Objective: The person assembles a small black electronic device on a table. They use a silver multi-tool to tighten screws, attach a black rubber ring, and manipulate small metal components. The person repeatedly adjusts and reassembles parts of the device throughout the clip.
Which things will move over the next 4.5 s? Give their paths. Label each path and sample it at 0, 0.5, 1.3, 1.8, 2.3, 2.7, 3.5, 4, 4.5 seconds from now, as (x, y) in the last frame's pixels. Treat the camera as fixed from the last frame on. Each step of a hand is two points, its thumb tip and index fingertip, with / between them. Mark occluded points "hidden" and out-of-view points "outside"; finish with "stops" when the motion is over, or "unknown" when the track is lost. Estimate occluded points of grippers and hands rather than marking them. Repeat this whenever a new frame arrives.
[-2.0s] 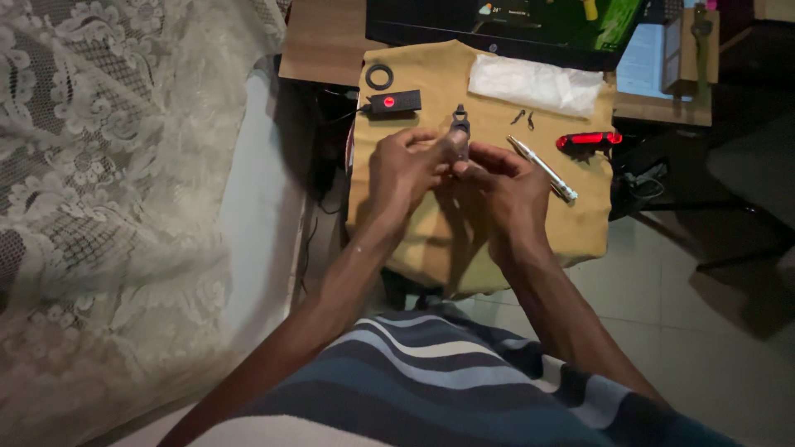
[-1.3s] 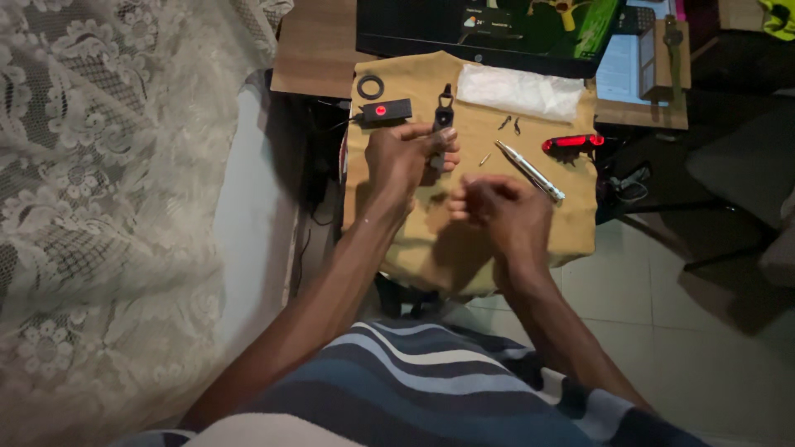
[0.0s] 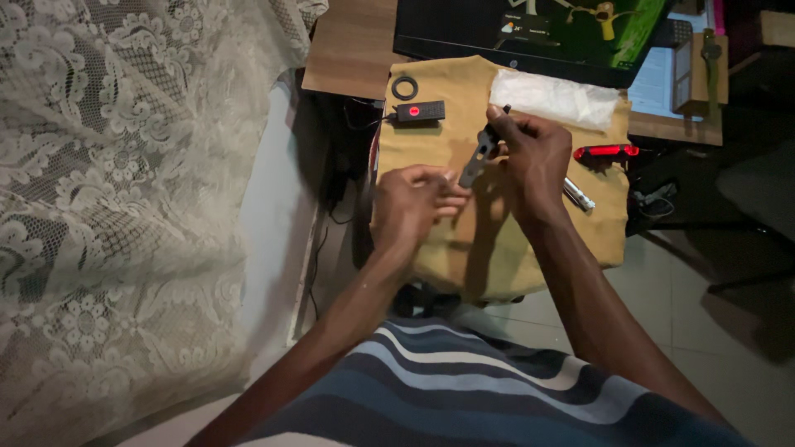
black rubber strap mount: (482, 151) (479, 147) (467, 151) (496, 148) (460, 155) (461, 146) (460, 134) (496, 120) (496, 120)
left hand: (452, 166)/(458, 171) (475, 143)/(456, 151) (464, 159)/(457, 151) (464, 181)/(465, 167) (435, 150)/(427, 148) (442, 172)/(439, 170) (451, 151)/(448, 146) (436, 141)/(433, 147) (475, 124)/(500, 132)
right hand: (491, 110)/(489, 134) (487, 109)/(485, 126) (502, 126)/(499, 146) (495, 134)/(497, 141) (467, 141)/(463, 143) (475, 144)/(471, 137) (500, 149)/(497, 148) (500, 147)/(485, 190) (484, 159)/(460, 157)

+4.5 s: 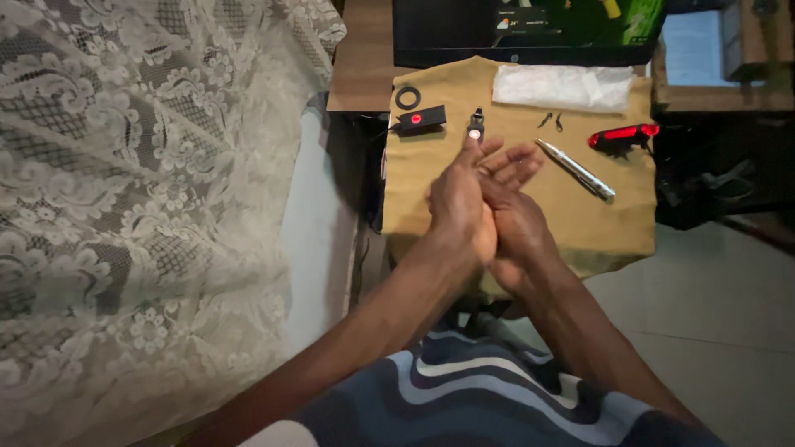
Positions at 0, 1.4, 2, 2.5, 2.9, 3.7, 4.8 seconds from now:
silver pen-shaped screwdriver: (576, 170) (546, 174) (527, 192) (516, 211) (534, 226) (573, 209) (570, 187)
small silver end cap: (609, 195) hidden (539, 228) (532, 245) (552, 263) (575, 244) (558, 218)
small metal screwdriver bit: (538, 142) (525, 150) (511, 145) (495, 166) (505, 171) (522, 178) hidden
left hand: (467, 143)/(497, 146) (508, 188)/(509, 194) (484, 168)/(489, 182) (488, 165)/(499, 172) (481, 151)/(487, 161) (522, 177)/(524, 170) (526, 178)/(525, 169)
right hand: (478, 176)/(457, 177) (544, 183)/(552, 169) (541, 177)/(527, 184) (526, 190)/(514, 201) (541, 208)/(523, 217) (583, 195)/(562, 193) (588, 175)/(574, 177)

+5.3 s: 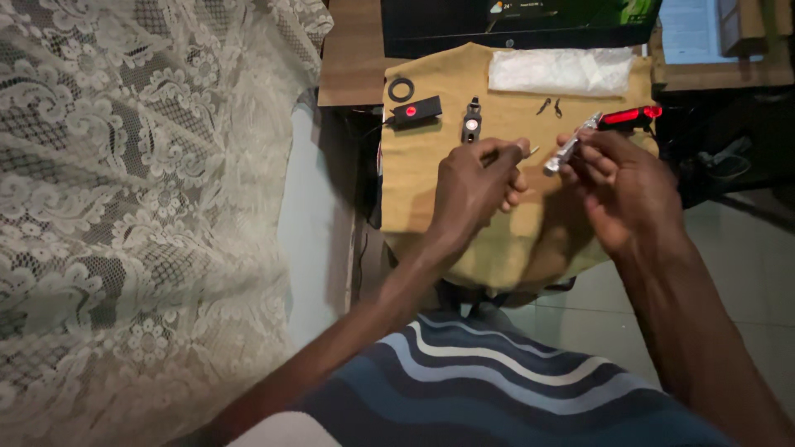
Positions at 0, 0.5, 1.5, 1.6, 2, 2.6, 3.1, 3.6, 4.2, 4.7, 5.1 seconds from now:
silver pen-shaped screwdriver: (573, 144) (515, 145) (520, 160) stops
small silver end cap: (550, 168) (493, 132) (491, 145) (491, 147) (491, 152) (483, 157) (485, 160) stops
left hand: (524, 147)/(525, 163) (488, 139)/(490, 123) (473, 148)/(482, 137) (475, 146)/(482, 142) (484, 142)/(474, 174) (472, 162)/(471, 143) (472, 154)/(465, 181) (481, 170)/(476, 149) (478, 162)/(470, 176) (483, 171)/(473, 148) (483, 170)/(476, 162)
right hand: (599, 135)/(585, 139) (544, 144)/(528, 146) (538, 158)/(526, 155) (533, 158)/(524, 156) (528, 158)/(518, 155) (525, 162)/(517, 157) (523, 161)/(516, 157) (527, 159)/(520, 154) stops

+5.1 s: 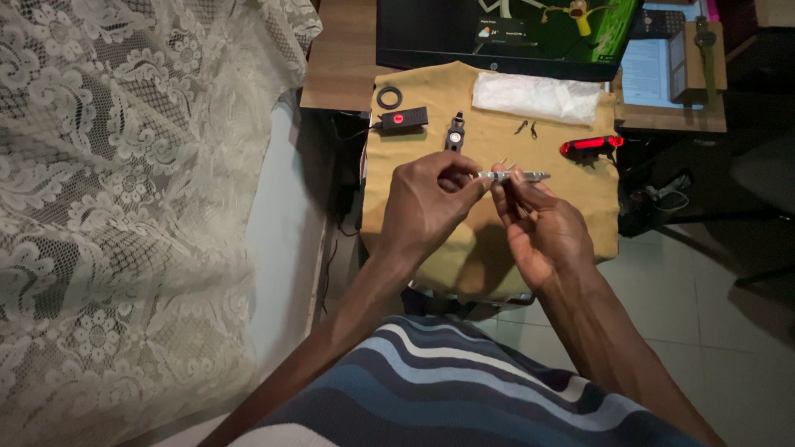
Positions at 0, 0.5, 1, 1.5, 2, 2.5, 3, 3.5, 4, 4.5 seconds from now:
silver pen-shaped screwdriver: (515, 176) (515, 175) (514, 175) (524, 175) (560, 162) (538, 170) (527, 170) (502, 179) (487, 159) (486, 158)
small silver end cap: (482, 176) (484, 179) (483, 178) (469, 180) (480, 186) (483, 184) (486, 182) (493, 183) (499, 183) (499, 183)
left hand: (485, 180)/(476, 173) (482, 162)/(469, 194) (488, 184)/(482, 169) (471, 187)/(469, 171) (483, 194)/(481, 180) (488, 192)/(488, 183) (498, 185)/(493, 170) (507, 183)/(512, 158) (503, 165)/(499, 152) (500, 162)/(495, 155)
right hand: (523, 177)/(512, 173) (521, 174)/(513, 173) (522, 179)/(515, 175) (531, 177)/(520, 172) (576, 167)/(569, 160) (560, 167)/(546, 164) (554, 172)/(539, 169) (525, 172)/(510, 181) (532, 172)/(551, 171) (524, 173)/(544, 171)

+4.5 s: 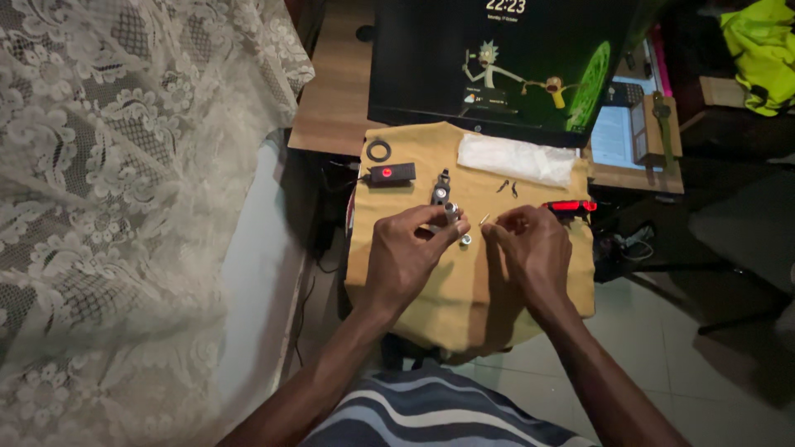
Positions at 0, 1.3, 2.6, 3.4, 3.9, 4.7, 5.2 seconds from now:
silver pen-shaped screwdriver: (451, 217) (466, 228) (450, 211) (453, 218) (455, 223) (462, 226) (463, 226)
small metal screwdriver bit: (484, 220) (484, 220) (484, 220) (483, 209) (483, 202) (469, 217) (470, 218)
left hand: (463, 224)/(459, 214) (465, 229)/(466, 212) (461, 217)/(447, 200) (466, 224)/(450, 203) (469, 231)/(458, 214) stops
right hand: (486, 228)/(504, 226) (484, 227)/(485, 211) (476, 210)/(493, 203) (480, 191)/(482, 184) (494, 206)/(497, 190) (475, 225)/(478, 208) (481, 222)/(479, 209)

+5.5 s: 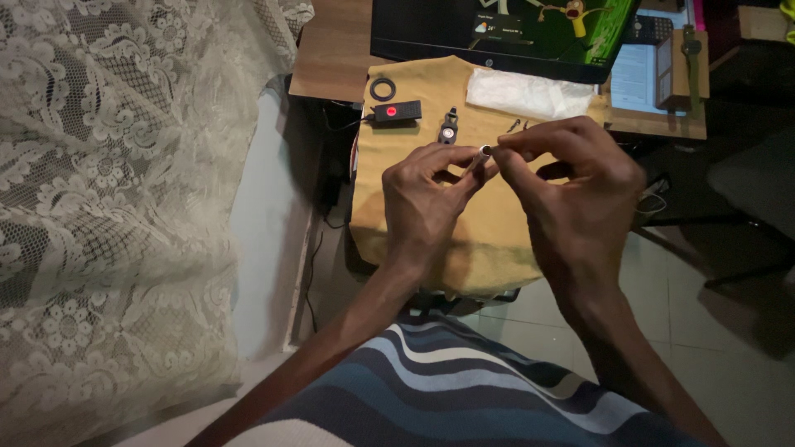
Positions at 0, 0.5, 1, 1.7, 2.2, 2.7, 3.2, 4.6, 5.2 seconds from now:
silver pen-shaped screwdriver: (481, 163) (483, 162) (481, 162) (479, 145) (531, 142) (517, 156) (502, 166) (490, 173) (487, 176)
small silver end cap: (474, 184) (474, 184) (474, 184) (474, 184) (471, 184) (469, 184) (468, 166) (498, 151) (487, 150)
left hand: (491, 169)/(480, 153) (491, 167)/(482, 145) (493, 164)/(482, 149) (499, 155)/(489, 137) (471, 182)/(457, 133) (470, 191)/(469, 175) (473, 170)/(465, 158) (492, 162)/(490, 143) (487, 159)/(481, 142)
right hand: (509, 150)/(509, 141) (500, 156)/(500, 145) (500, 159)/(505, 136) (500, 177)/(505, 129) (520, 165)/(521, 152) (510, 177)/(512, 163) (496, 180)/(495, 161) (483, 181)/(488, 168) (480, 185)/(489, 172)

